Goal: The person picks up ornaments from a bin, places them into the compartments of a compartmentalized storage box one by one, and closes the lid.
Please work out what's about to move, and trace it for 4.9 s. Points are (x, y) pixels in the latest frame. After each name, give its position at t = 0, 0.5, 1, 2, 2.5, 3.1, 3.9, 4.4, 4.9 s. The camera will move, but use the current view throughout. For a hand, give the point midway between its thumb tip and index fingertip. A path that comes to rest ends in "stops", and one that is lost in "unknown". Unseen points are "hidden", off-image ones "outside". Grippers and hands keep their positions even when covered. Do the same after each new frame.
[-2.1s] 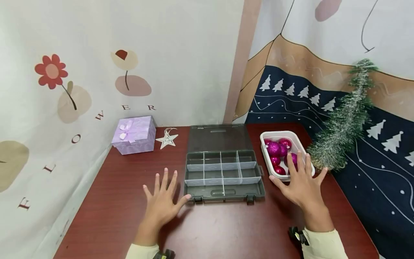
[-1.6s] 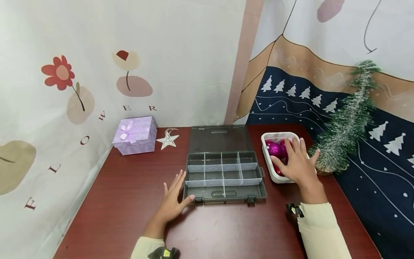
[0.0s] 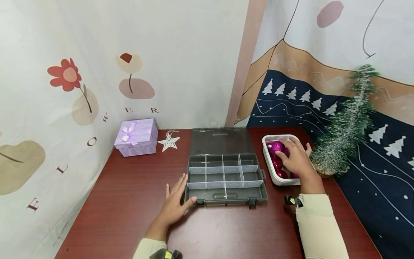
magenta glitter ball ornament: (278, 148) (269, 144) (253, 144) (220, 149) (204, 153) (198, 158) (198, 163) stops
right hand: (273, 147) (264, 143) (248, 143) (213, 148) (197, 152) (191, 158) (196, 157) (212, 150) (233, 144)

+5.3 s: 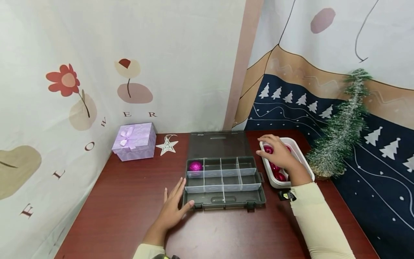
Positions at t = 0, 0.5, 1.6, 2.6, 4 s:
right hand: (252, 146) (269, 148) (273, 155) (274, 153) (268, 150)

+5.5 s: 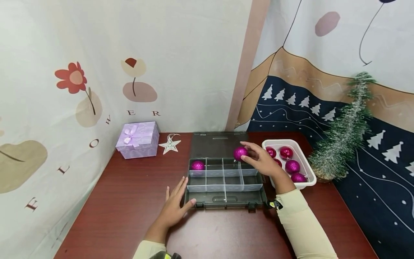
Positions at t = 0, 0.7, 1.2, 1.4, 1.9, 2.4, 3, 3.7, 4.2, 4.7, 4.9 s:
magenta glitter ball ornament: (241, 153) (229, 154) (222, 155) (219, 156) (216, 160) (215, 162) (215, 165) stops
right hand: (236, 151) (225, 153) (218, 154) (214, 154) (211, 158) (210, 161) (211, 159) (224, 154) (238, 154) (256, 152) (264, 152)

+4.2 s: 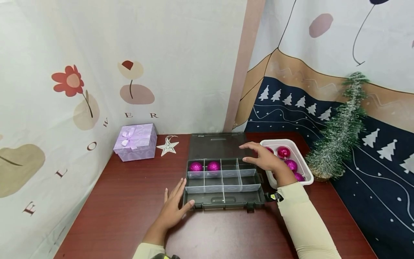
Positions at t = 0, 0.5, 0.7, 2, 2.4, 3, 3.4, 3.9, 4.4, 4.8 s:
right hand: (236, 154) (254, 152) (262, 152) (278, 160) (278, 161) (277, 163) (278, 163) (278, 165) (280, 163) (280, 160)

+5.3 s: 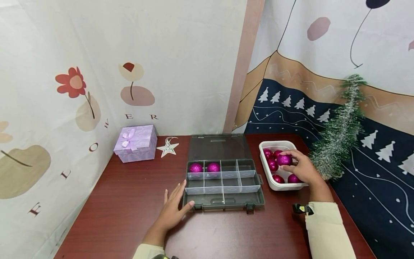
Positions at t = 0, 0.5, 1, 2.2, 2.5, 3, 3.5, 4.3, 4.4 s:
magenta glitter ball ornament: (285, 160) (279, 157) (273, 155) (249, 155) (243, 157) (236, 159) (230, 162) (229, 166) (228, 167)
right hand: (276, 160) (272, 156) (268, 154) (244, 155) (239, 157) (231, 158) (226, 161) stops

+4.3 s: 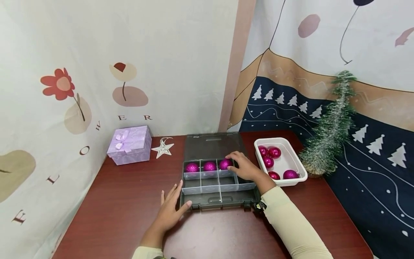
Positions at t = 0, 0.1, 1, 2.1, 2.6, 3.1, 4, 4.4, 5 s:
magenta glitter ball ornament: (290, 175) (290, 175) (290, 175) (290, 175) (288, 175) (289, 175) (283, 169) (284, 170) (280, 162)
right hand: (221, 163) (222, 162) (267, 155) (279, 172) (280, 173) (281, 174) (273, 168) (275, 171) (273, 160)

